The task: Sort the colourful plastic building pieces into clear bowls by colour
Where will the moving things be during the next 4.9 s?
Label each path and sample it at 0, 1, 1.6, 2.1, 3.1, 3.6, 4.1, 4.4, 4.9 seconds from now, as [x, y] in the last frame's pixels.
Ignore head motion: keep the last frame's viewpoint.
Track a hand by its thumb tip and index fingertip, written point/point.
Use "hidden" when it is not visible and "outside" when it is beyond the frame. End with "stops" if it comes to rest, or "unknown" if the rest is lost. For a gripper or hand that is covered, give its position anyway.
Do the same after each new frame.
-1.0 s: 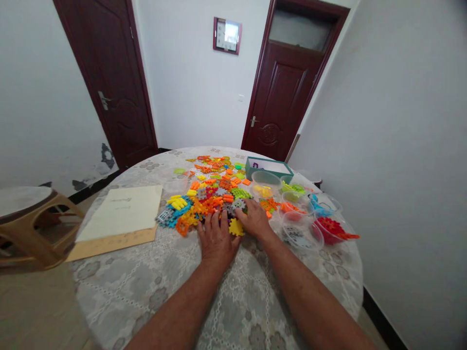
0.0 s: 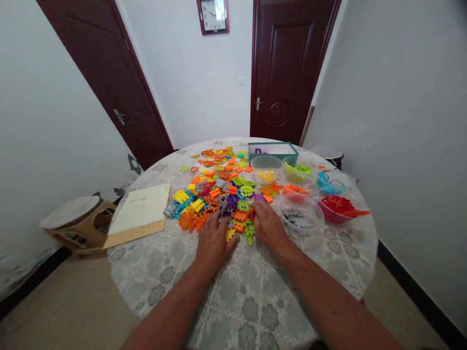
orange gear piece: hidden hidden [240, 208] [256, 203] [254, 205] stops
left hand: [234, 235]/[229, 219] [235, 221]/[238, 214] [230, 210]/[232, 209] [215, 206]/[218, 206] [240, 232]/[242, 224] [240, 227]/[239, 227] [240, 226]/[242, 222] [240, 227]/[238, 222] [239, 227]/[238, 226]
right hand: [256, 218]/[246, 209] [251, 209]/[252, 215] [251, 205]/[247, 209] [254, 207]/[254, 200] stops

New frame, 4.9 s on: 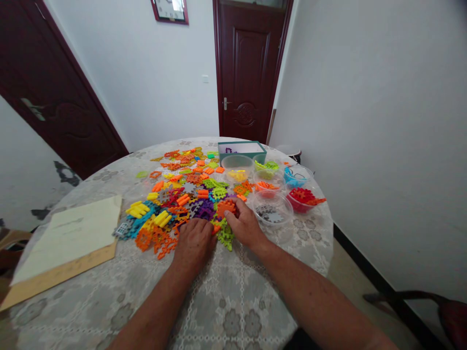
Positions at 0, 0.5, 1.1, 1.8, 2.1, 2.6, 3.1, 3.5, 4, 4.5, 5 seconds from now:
orange gear piece: [225, 208] [222, 213] [218, 219] [269, 181] hidden hidden hidden hidden hidden hidden hidden
bunch of lime green building pieces: [225, 235] [225, 235] [225, 235] [225, 235] [225, 235] [225, 235] [220, 232] [219, 229] [219, 230] [207, 226] [184, 219]
left hand: [214, 234]/[213, 234] [210, 230]/[210, 231] [209, 224]/[211, 224] [202, 226]/[205, 222] [203, 227]/[206, 224] [205, 229]/[208, 226] [209, 233]/[213, 225] [221, 241]/[219, 227] [222, 247]/[217, 227] [210, 235]/[212, 221] [185, 224]/[183, 218]

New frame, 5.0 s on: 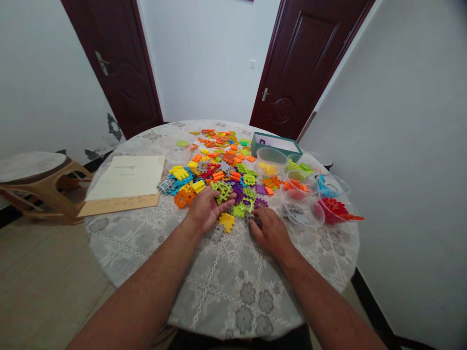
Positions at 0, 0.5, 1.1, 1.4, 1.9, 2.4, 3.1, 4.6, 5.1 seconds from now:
bunch of lime green building pieces: [222, 191] [220, 191] [222, 193] [229, 198] [223, 193] [224, 193] [230, 199] [230, 198] [221, 189]
left hand: [223, 195]/[221, 190] [220, 196]/[220, 189] [221, 194]/[222, 190] [230, 195]/[231, 191] [222, 195]/[222, 187] [222, 198]/[225, 186] [234, 205]/[233, 190] [238, 205]/[234, 192] [226, 195]/[218, 183]
right hand: [253, 221]/[250, 215] [256, 223]/[252, 221] [248, 210]/[248, 211] [238, 207]/[234, 204] [243, 217]/[242, 217] [249, 216]/[253, 219] [246, 200]/[245, 202] [246, 201]/[242, 190] [256, 207]/[255, 199]

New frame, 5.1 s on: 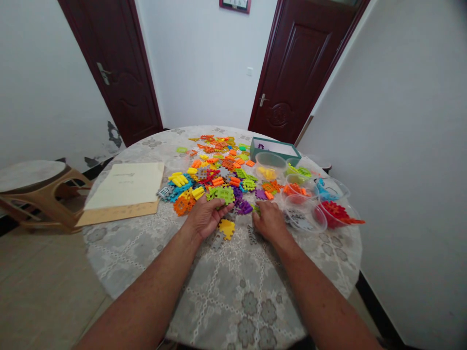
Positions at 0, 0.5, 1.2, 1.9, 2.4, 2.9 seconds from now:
bunch of lime green building pieces: [220, 195] [222, 197] [235, 205] [242, 211] [304, 167] [301, 165]
left hand: [226, 201]/[218, 189] [226, 202]/[222, 194] [243, 211]/[239, 196] [243, 214]/[239, 190] [245, 216]/[246, 205] [241, 218]/[246, 210]
right hand: [256, 212]/[255, 204] [253, 204]/[251, 204] [243, 204]/[246, 195] [242, 213]/[239, 201] [299, 171]/[298, 157] [307, 162]/[300, 158]

